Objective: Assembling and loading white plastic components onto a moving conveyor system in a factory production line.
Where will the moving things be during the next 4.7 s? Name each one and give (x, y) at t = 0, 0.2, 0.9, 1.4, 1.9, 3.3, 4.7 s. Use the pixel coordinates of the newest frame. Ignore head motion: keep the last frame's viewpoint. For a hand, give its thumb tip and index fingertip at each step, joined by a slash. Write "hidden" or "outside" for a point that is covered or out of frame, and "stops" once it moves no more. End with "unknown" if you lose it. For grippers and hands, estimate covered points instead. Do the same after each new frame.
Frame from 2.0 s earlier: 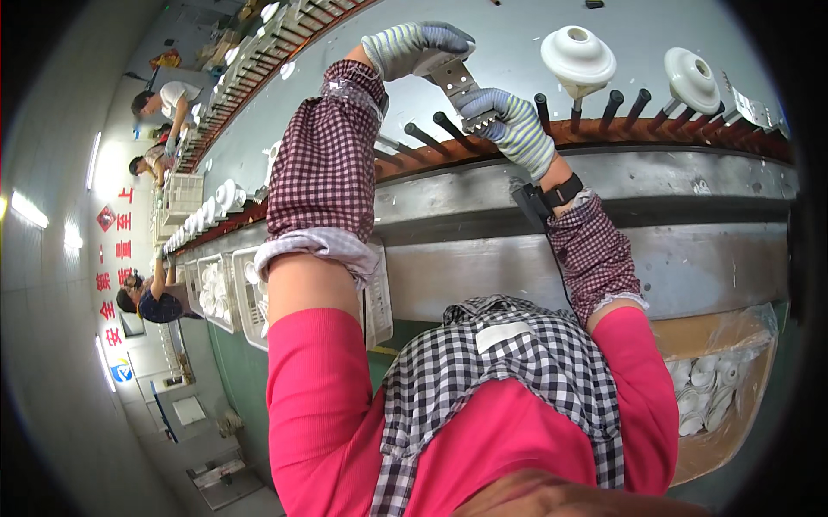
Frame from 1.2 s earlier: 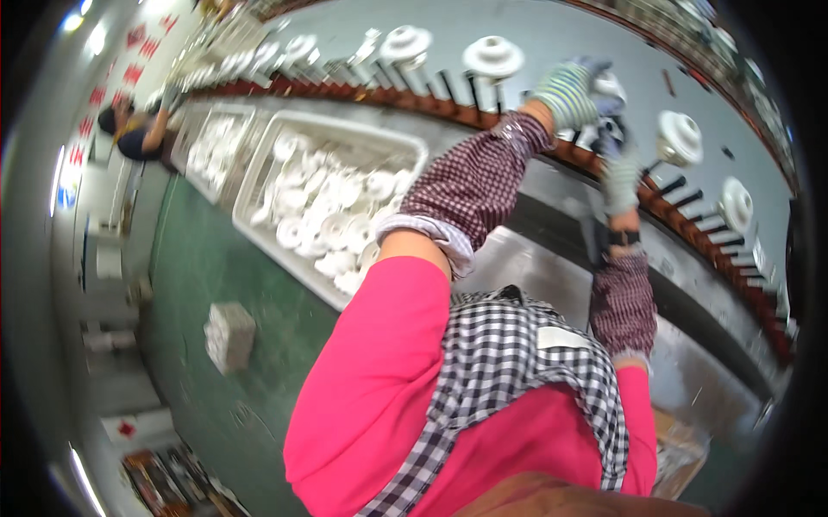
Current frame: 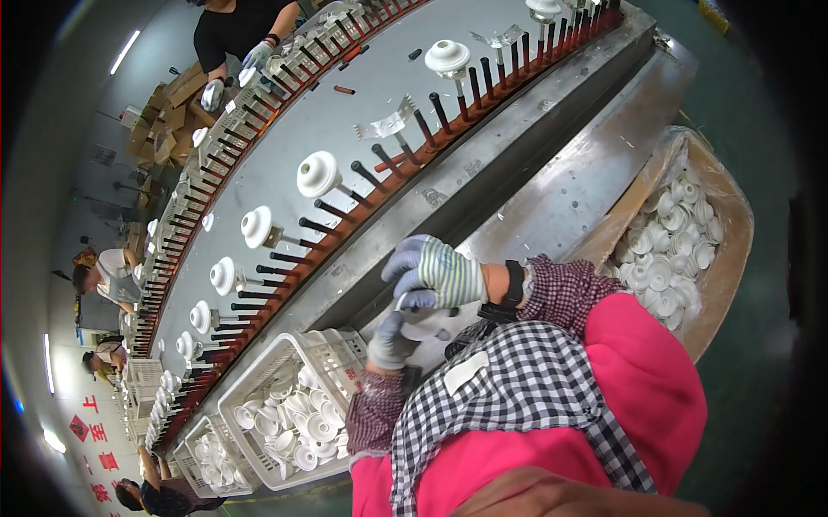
white plastic funnel-shaped cap: (414, 308) (449, 292) (361, 76) (353, 127) (364, 138) (296, 198) (296, 198)
toothed metal spring clip: (497, 39) (497, 39) (445, 46) (402, 63) hidden hidden hidden
left hand: (387, 315)/(423, 279) (434, 256)/(478, 238) (420, 23)/(399, 22) (391, 61)/(385, 57) (371, 95)/(357, 99) (314, 344)/(311, 335) outside
right hand: (408, 300)/(405, 290) (451, 251)/(445, 240) (448, 79)/(439, 73) (409, 99)/(402, 96) (367, 129)/(365, 132) (393, 259)/(384, 250) outside

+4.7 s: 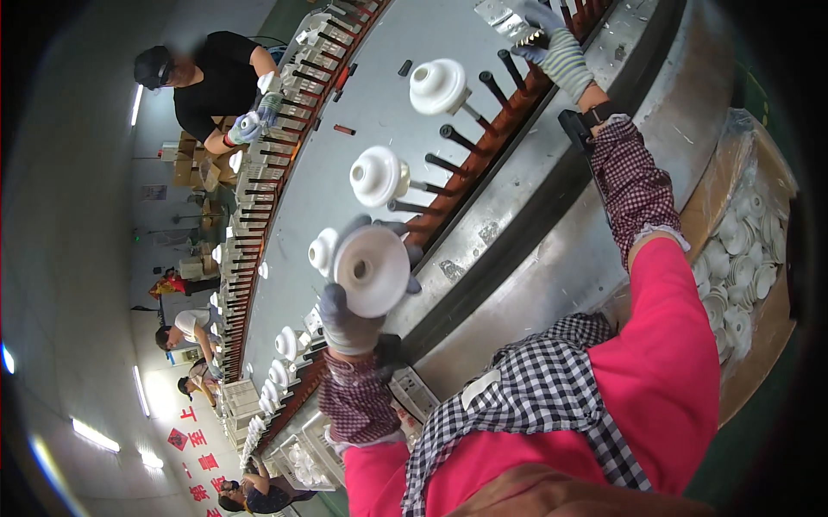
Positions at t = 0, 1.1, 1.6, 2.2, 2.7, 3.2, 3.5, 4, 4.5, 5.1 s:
white plastic funnel-shaped cap: (371, 269) (386, 114) (363, 171) (360, 207) (312, 245) (312, 245) (312, 245) (312, 245) (312, 245) hidden
white plastic funnel-shaped cap: hidden hidden hidden hidden hidden hidden (357, 379) (396, 207) (462, 136) (378, 6)
toothed metal spring clip: (510, 26) (384, 99) (340, 223) hidden hidden hidden hidden hidden hidden hidden
left hand: (335, 285)/(371, 212) (393, 95)/(401, 89) (359, 165)/(358, 154) (353, 204)/(341, 194) (352, 341)/(332, 333) (383, 391)/(375, 398) (346, 377)/(352, 380) (375, 222)/(381, 209) (498, 157)/(438, 113) outside
right hand: (516, 46)/(519, 18) (440, 154)/(427, 143) (380, 206)/(376, 202) (372, 232)/(364, 221) (379, 267)/(368, 254) (452, 262)/(444, 253) (440, 248)/(435, 235) (395, 203)/(406, 198) (441, 132)/(449, 138) (467, 2)/outside

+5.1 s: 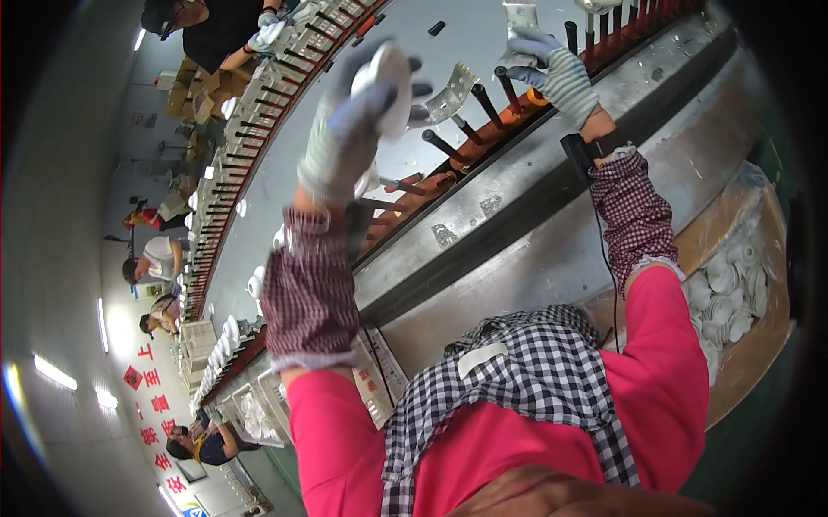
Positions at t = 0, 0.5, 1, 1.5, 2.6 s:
white plastic funnel-shaped cap: (386, 88) (433, 45) (416, 117) (371, 133) (280, 216)
toothed metal spring clip: (520, 39) (464, 76) hidden hidden hidden
left hand: (384, 89)/(394, 44) (435, 25)/(448, 29) (432, 103)/(416, 91) (384, 136)/(362, 118) (321, 334)/(318, 325)
right hand: (520, 66)/(518, 35) (491, 106)/(468, 98) (415, 141)/(411, 131) (408, 154)/(404, 135) (384, 323)/(376, 290)

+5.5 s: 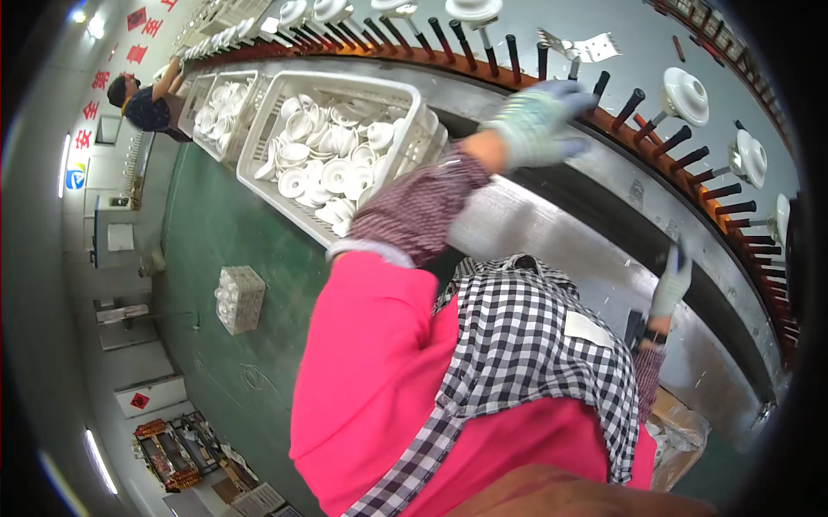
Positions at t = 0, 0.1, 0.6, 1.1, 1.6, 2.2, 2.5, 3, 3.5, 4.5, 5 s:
white plastic funnel-shaped cap: hidden hidden (418, 120) (757, 286) hidden hidden hidden hidden hidden (739, 64) (739, 64)
white plastic crate of parts: (336, 155) (336, 155) (336, 155) (336, 155) (336, 155) (336, 155) (336, 155) (336, 155) (336, 155) (461, 187) (485, 170)
left hand: (600, 146)/(607, 98) (448, 123)/(449, 93) (398, 111)/(398, 104) (703, 223)/(699, 205) unknown
right hand: (680, 242)/(686, 230) (664, 285)/(668, 280) (619, 213)/(620, 204) (703, 231)/(703, 218) unknown

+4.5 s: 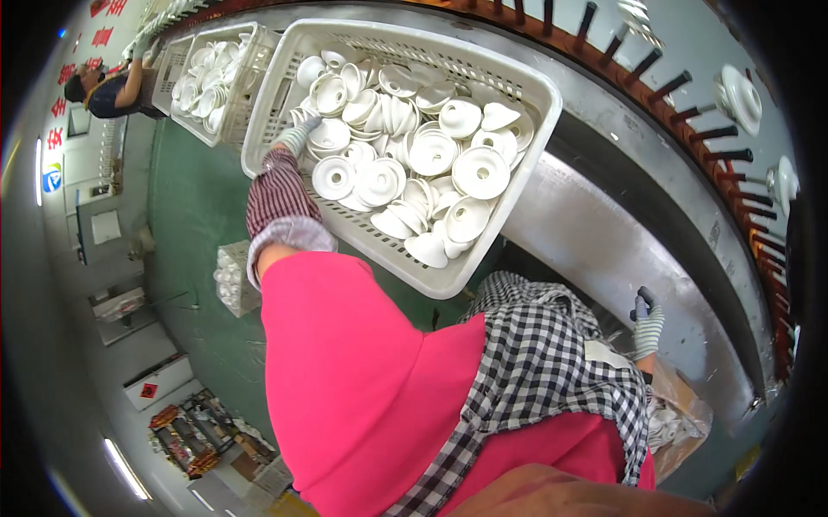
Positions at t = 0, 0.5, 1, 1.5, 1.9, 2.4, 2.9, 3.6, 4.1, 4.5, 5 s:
white plastic funnel-shaped cap: hidden hidden hidden (724, 307) (775, 347) hidden hidden (758, 117) (739, 85) (718, 54) (718, 54)
white plastic crate of parts: (401, 153) (500, 165) stops
toothed metal spring clip: hidden hidden hidden hidden hidden (783, 203) (775, 168) (710, 99) hidden hidden hidden
left hand: (322, 121)/(302, 132) (441, 176)/(448, 135) (415, 152)/(419, 142) (636, 223)/(648, 203) (735, 251)/(728, 212) unknown
right hand: (639, 299)/(641, 290) (634, 287)/(636, 277) (616, 298)/(619, 288) (643, 251)/(656, 221) (695, 273)/(710, 257) (740, 168)/(749, 158) (726, 143)/(723, 131) (677, 66)/(668, 58) (670, 192)/(675, 172) (658, 248)/(658, 239) (697, 272)/(698, 264)

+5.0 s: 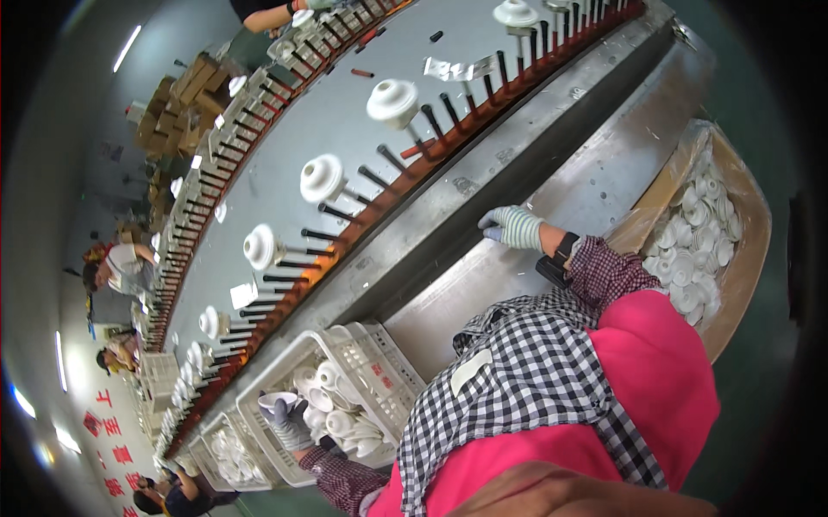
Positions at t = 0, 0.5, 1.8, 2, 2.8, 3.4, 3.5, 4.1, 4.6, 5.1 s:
white plastic funnel-shaped cap: (278, 405) (378, 183) outside (491, 1) (377, 134) (359, 109) (359, 109) (359, 109) (359, 109) hidden
white plastic funnel-shaped cap: hidden hidden hidden hidden hidden hidden hidden (305, 352) (447, 33) (445, 14)
toothed metal spring clip: hidden outside (515, 8) (505, 15) hidden hidden hidden hidden hidden hidden
toothed metal spring clip: hidden hidden hidden hidden hidden hidden hidden (522, 0) (494, 10) (479, 17)
left hand: (282, 403)/(263, 390) (304, 211)/(351, 162) outside/(490, 15) (495, 7)/(482, 18) (401, 121)/(369, 114) (348, 344)/(332, 344) (351, 335)/(336, 337) (283, 355)/(292, 335) (443, 18)/(430, 26) (462, 4)/(447, 11)
right hand: (485, 235)/(482, 227) (541, 126)/(536, 116) (512, 48)/(503, 43) (495, 48)/(490, 47) (436, 139)/(428, 124) (505, 216)/(496, 205) (502, 225)/(493, 213) (531, 124)/(528, 114) (487, 30)/(487, 24) (488, 38)/(476, 41)

